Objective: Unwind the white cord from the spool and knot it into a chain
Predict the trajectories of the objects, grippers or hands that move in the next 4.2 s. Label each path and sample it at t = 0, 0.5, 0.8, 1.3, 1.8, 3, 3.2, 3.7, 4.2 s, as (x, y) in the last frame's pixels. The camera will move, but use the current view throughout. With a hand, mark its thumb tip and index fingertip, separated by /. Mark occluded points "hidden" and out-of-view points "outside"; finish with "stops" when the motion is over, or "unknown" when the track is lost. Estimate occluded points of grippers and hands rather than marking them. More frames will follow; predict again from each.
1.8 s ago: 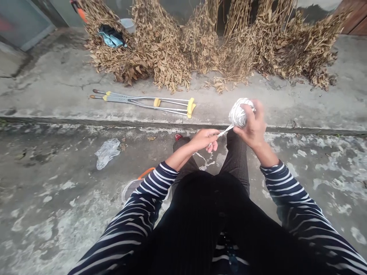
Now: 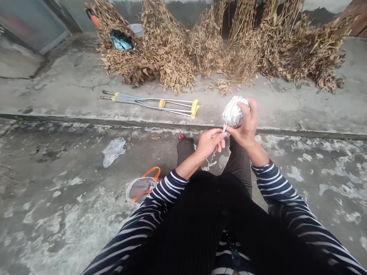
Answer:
spool of white cord: (235, 112) (241, 104) (244, 102) (235, 108) (233, 111) (219, 136) (219, 136) (222, 138) (234, 107)
loose length of white cord: (217, 148) (219, 147) (222, 155) (222, 139) (218, 148) (202, 139) (200, 135) (199, 140) (208, 139)
left hand: (227, 130)/(225, 135) (224, 139)/(223, 144) (225, 155)/(224, 156) (227, 124)/(225, 131) (222, 137)/(224, 135) (212, 121)/(208, 126) (208, 114)/(202, 121) (213, 115)/(204, 122) (219, 112)/(220, 114)
right hand: (225, 124)/(236, 104) (228, 120)/(242, 95) (229, 118)/(246, 91) (224, 122)/(237, 97) (222, 125)/(230, 103) (218, 151)/(220, 117) (218, 150)/(218, 118) (227, 150)/(220, 122) (236, 118)/(233, 83)

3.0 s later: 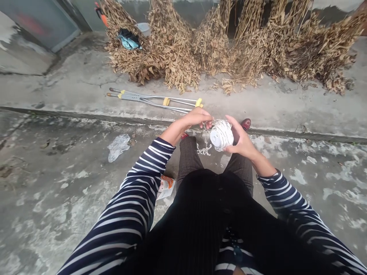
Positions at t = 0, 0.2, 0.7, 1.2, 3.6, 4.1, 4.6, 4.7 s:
spool of white cord: (222, 135) (221, 135) (225, 137) (238, 106) hidden hidden outside outside
loose length of white cord: (205, 137) (203, 134) (202, 138) (210, 137) hidden hidden (213, 131) (214, 133)
left hand: (215, 120)/(211, 125) (212, 113)/(205, 120) (216, 114)/(208, 121) (223, 111)/(223, 113) unknown
right hand: (221, 149)/(223, 116) (220, 149)/(221, 117) (230, 149)/(223, 121) (239, 117)/(237, 82) unknown

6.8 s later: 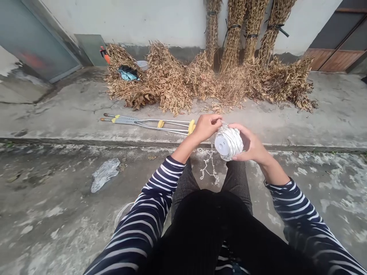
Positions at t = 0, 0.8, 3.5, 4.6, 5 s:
spool of white cord: (229, 142) (247, 131) (316, 94) (249, 126) (249, 138)
loose length of white cord: (210, 159) (206, 160) (207, 98) (211, 164) (207, 169)
left hand: (219, 122)/(222, 124) (211, 139)/(209, 145) (200, 102)/(205, 112) (234, 124)/(236, 125) (232, 124)/(230, 133)
right hand: (232, 162)/(225, 128) (254, 142)/(248, 109) (325, 109)/(345, 86) (256, 132)/(248, 110) (261, 148)/(245, 120)

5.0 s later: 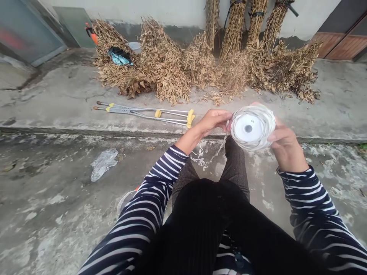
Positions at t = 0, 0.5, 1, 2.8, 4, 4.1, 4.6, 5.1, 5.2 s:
spool of white cord: (252, 128) (235, 146) (232, 144) (259, 77) (230, 120) (232, 119) (231, 128) (234, 127) (236, 126)
left hand: (235, 113)/(232, 123) (224, 124)/(220, 130) (220, 139)/(215, 144) unknown
right hand: (266, 138)/(249, 108) (241, 165)/(234, 130) (238, 158)/(234, 128) (252, 82)/(278, 59) (231, 126)/(232, 105) (232, 124)/(232, 106) (233, 131)/(230, 114) (237, 129)/(232, 114) (239, 129)/(234, 113)

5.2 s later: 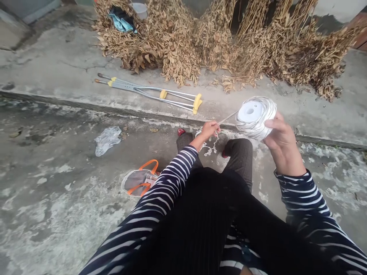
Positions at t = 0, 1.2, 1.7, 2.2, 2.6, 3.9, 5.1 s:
spool of white cord: (256, 118) (265, 118) (291, 117) (275, 116) (265, 116) (337, 75) (229, 124)
loose length of white cord: (213, 142) (210, 138) (211, 135) (212, 143) (212, 142) (210, 137) (210, 119)
left hand: (218, 127)/(220, 130) (210, 138)/(210, 139) (213, 135)/(213, 137) (232, 133)/(232, 122) (249, 117)/(250, 117) (208, 141)/(209, 143) (207, 116)/(207, 119)
right hand: (260, 122)/(255, 103) (271, 113)/(266, 110) (302, 109)/(287, 98) (281, 113)/(275, 95) (273, 112)/(264, 101) (301, 93)/(304, 89) (229, 130)/(228, 122)

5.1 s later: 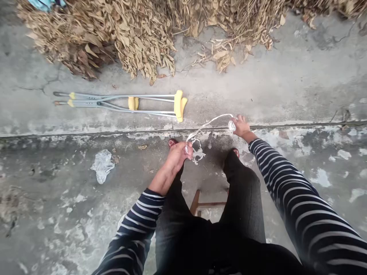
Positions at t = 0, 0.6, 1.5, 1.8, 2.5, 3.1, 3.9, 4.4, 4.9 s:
spool of white cord: (233, 125) (227, 119) (233, 127) (233, 127) (233, 127) (233, 127) (233, 127) (233, 127) hidden
loose length of white cord: (195, 145) (195, 141) (211, 164) (211, 178) (205, 206) (200, 206) (202, 203) (202, 195) (224, 211)
left hand: (188, 143)/(190, 146) (190, 142)/(192, 147) (200, 125)/(205, 131) (209, 133)/(215, 143) (227, 198)/(223, 208) (221, 192)/(222, 204) (217, 225)/(211, 224) (182, 164)/(181, 166) (244, 183)/(240, 184)
right hand: (234, 132)/(231, 120) (229, 126)/(224, 115) (218, 199)/(214, 190) (217, 202)/(207, 197) (224, 180)/(226, 158) (224, 183)/(224, 172) (267, 174)/(272, 170) (275, 209)/(273, 173) (237, 215)/(249, 187)

